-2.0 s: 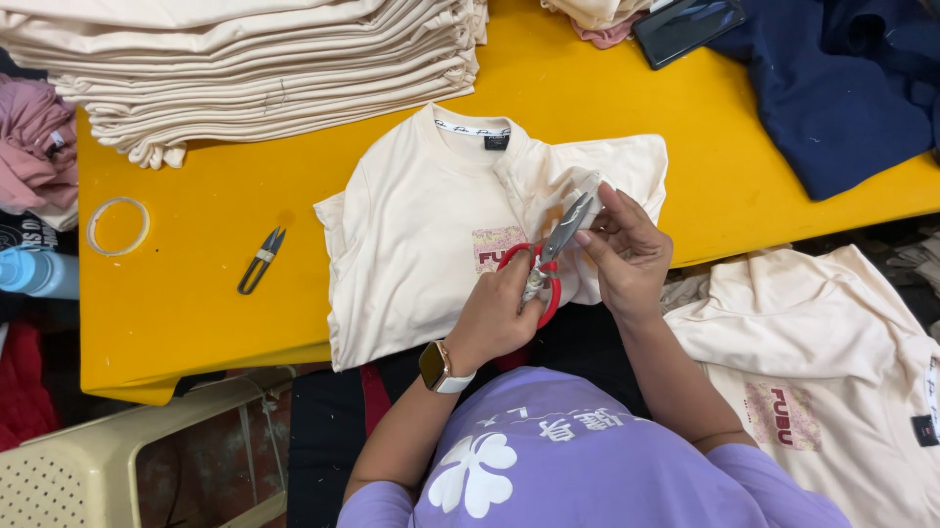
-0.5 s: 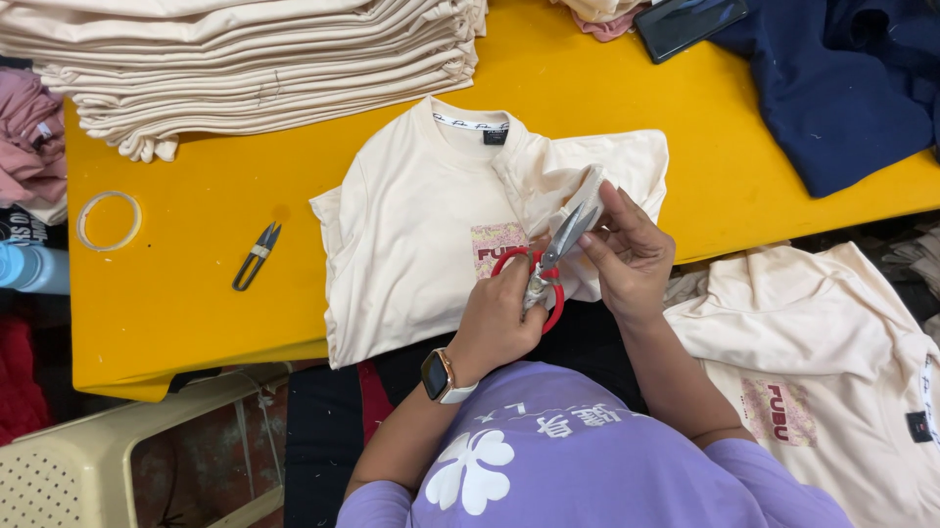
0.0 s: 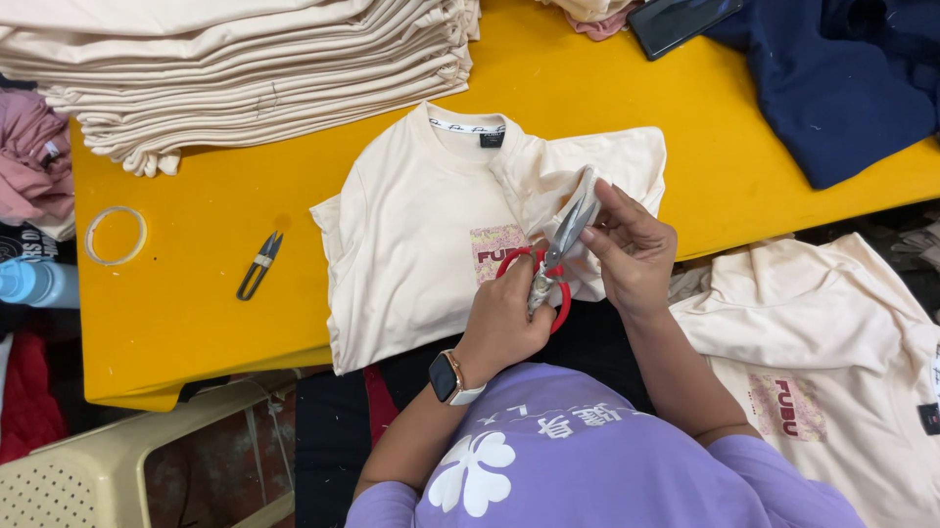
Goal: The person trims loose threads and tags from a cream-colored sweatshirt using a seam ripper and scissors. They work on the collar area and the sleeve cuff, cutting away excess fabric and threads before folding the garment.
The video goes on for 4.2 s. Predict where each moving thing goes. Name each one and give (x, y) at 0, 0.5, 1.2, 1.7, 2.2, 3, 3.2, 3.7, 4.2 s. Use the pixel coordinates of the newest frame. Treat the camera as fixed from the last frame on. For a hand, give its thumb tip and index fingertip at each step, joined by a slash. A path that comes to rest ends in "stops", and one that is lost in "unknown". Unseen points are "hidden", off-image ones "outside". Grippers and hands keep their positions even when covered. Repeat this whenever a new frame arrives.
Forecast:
red-handled scissors: (549, 261) (554, 263) (504, 230) (496, 206) (504, 248) (517, 264) (485, 226) (504, 202) (525, 230)
left hand: (542, 305)/(542, 280) (551, 308)/(547, 283) (547, 246)/(530, 217) (545, 230)/(522, 203) (518, 277)/(506, 250) (533, 296)/(540, 267) (511, 244)/(508, 244) (524, 205)/(529, 201) (551, 238)/(547, 246)
right hand: (579, 234)/(608, 185) (576, 231)/(609, 179) (570, 236)/(592, 180) (571, 239)/(593, 178) (573, 236)/(606, 177) (573, 237)/(604, 182) (603, 226)/(611, 178) (688, 210)/(702, 192) (700, 206)/(707, 180)

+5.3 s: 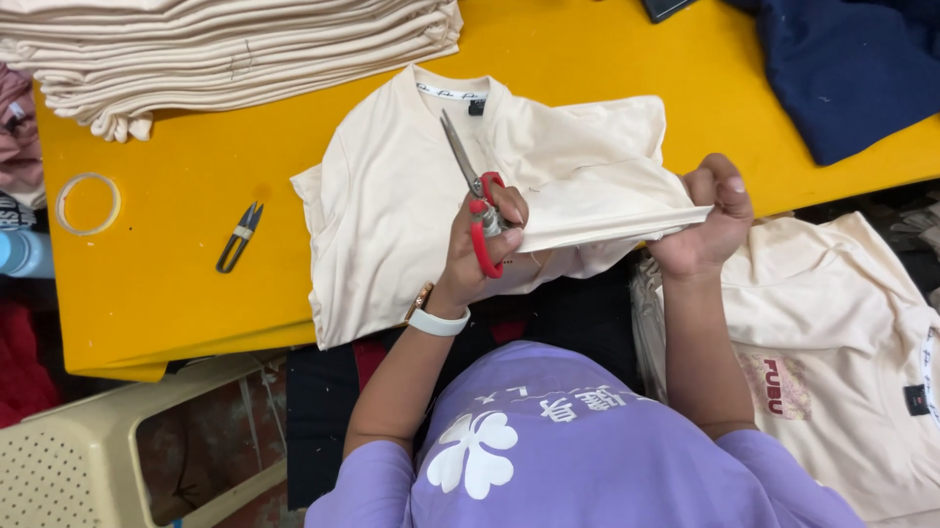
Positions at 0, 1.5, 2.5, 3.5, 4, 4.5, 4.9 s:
cream FUBU shirt: (463, 208) (459, 205) (456, 204) (465, 200) (517, 186) (489, 207) (483, 178)
red-handled scissors: (477, 198) (524, 260) (545, 246) (446, 211) (176, 234) (224, 224) (224, 224)
left hand: (519, 234)/(512, 215) (522, 294)/(516, 269) (540, 283)/(537, 257) (472, 249)/(449, 212) (216, 233)/(190, 237) (286, 129)/(303, 119) (280, 163)/(275, 157)
right hand: (731, 190)/(738, 193) (585, 204)/(613, 142) (589, 205)/(617, 154) (599, 192)/(629, 137) (651, 100)/(652, 63) (448, 153)/(426, 37) (454, 71)/outside

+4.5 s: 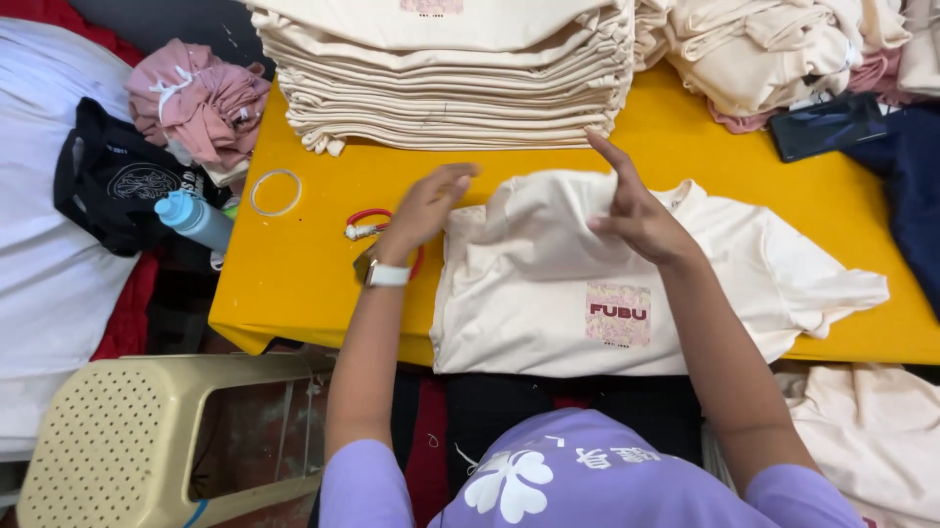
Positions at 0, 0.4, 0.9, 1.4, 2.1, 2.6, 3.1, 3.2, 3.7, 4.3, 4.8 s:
cream FUBU shirt: (617, 279) (613, 254) (614, 255) (648, 257) (649, 267) stops
left hand: (470, 177)/(477, 172) (440, 201)/(434, 195) (387, 180)/(384, 162) (562, 206)/(556, 193) (599, 284)/(585, 246) (539, 319)/(532, 317) (521, 291)/(526, 254) (524, 294)/(525, 252) (558, 324)/(580, 299) (556, 301)/(547, 283) (630, 306)/(653, 290)
right hand: (593, 226)/(603, 134) (615, 164)/(628, 87) (482, 250)/(516, 180) (608, 331)/(588, 299) (594, 254)/(589, 266) (655, 310)/(652, 304) (727, 280)/(700, 257) (721, 285)/(698, 268) (781, 279)/(750, 321) (750, 291)/(691, 277) (720, 212)/(723, 199)

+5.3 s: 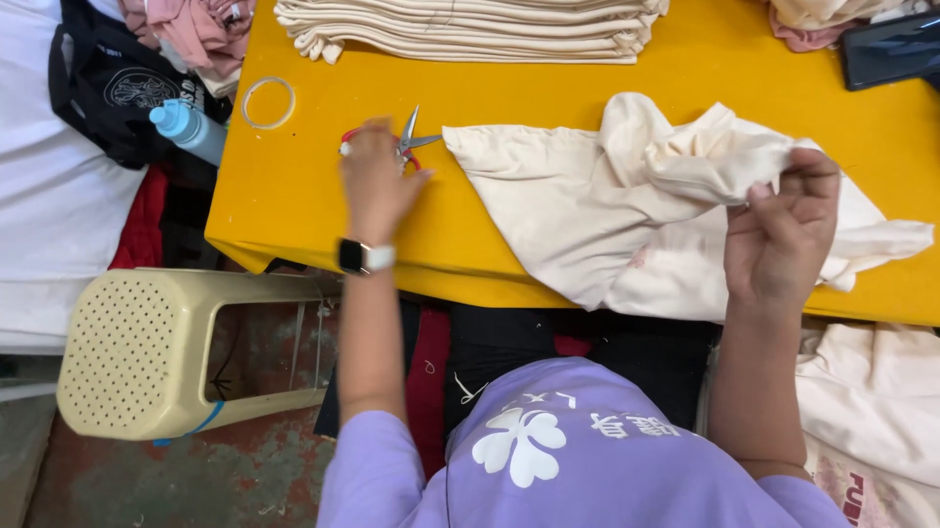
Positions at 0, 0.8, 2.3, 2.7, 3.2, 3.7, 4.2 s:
red-handled scissors: (394, 150) (488, 191) (581, 253) (593, 258) (594, 265) (602, 264) (595, 211)
left hand: (431, 175)/(389, 127) (493, 227)/(486, 186) (571, 286)/(580, 250) (576, 292)/(586, 255) (577, 299)/(584, 271) (585, 298)/(592, 273) (626, 234)/(615, 204)
right hand: (753, 189)/(799, 162) (644, 212)/(684, 169) (643, 222)/(680, 180) (639, 234)/(677, 188) (651, 230)/(681, 193) (642, 234)/(678, 191) (628, 235)/(664, 183)

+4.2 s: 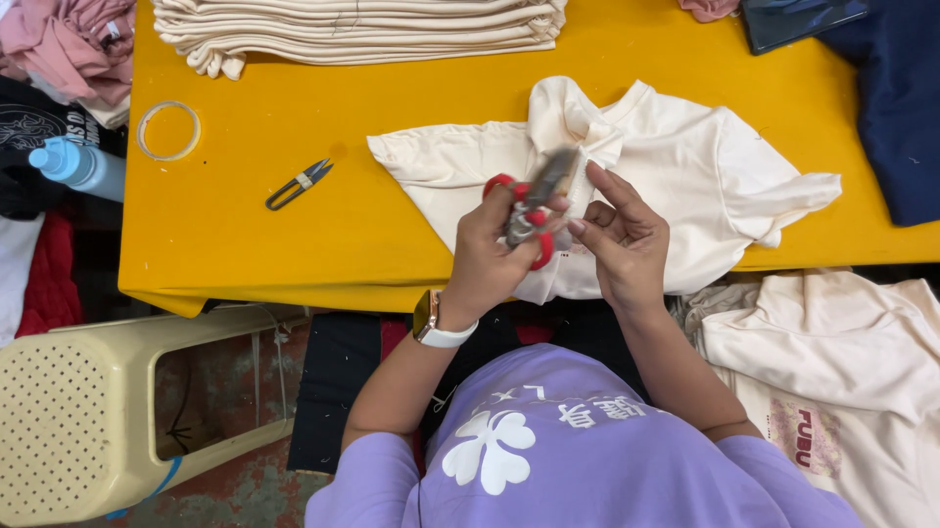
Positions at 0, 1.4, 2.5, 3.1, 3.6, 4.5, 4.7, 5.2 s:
cream FUBU shirt: (609, 183) (626, 191) (570, 148) (627, 141) (627, 153) (647, 153) stops
red-handled scissors: (529, 210) (315, 227) stops
left hand: (564, 227)/(548, 199) (462, 193)/(459, 163) outside (528, 289)/(509, 281) (526, 289)/(511, 278) (521, 253)/(511, 222) (523, 253)/(511, 223) (570, 283)/(555, 230)
right hand: (568, 225)/(594, 168) (606, 248)/(591, 218) unknown

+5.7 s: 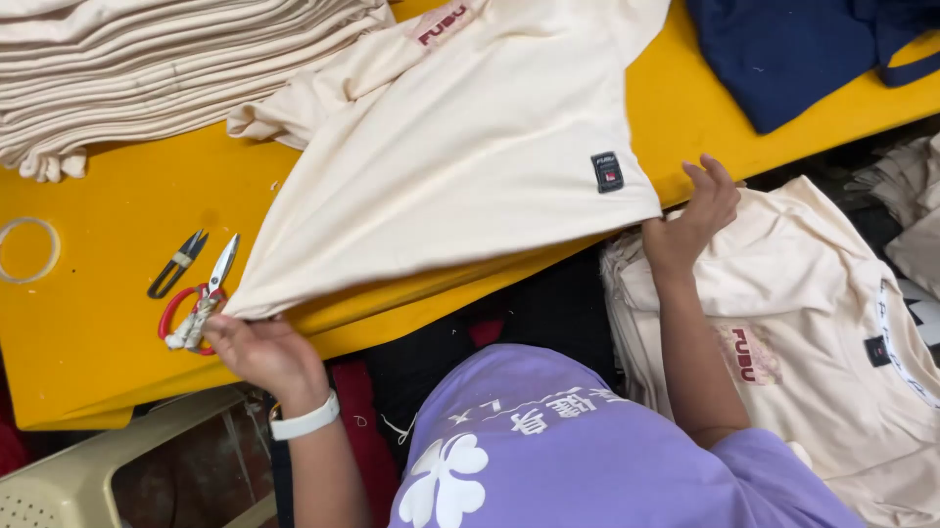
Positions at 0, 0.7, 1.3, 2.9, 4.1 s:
cream FUBU shirt: (477, 139) (485, 157) (482, 121) (481, 131) (499, 86)
left hand: (219, 322)/(218, 306) (226, 235)/(231, 236) (173, 267)/(181, 243) (296, 264)/(259, 243) (136, 260)/(149, 252)
right hand: (641, 182)/(678, 168) (716, 191)/(681, 159) (750, 151)/(731, 124) (794, 134)/(780, 151) (686, 193)/(679, 123)

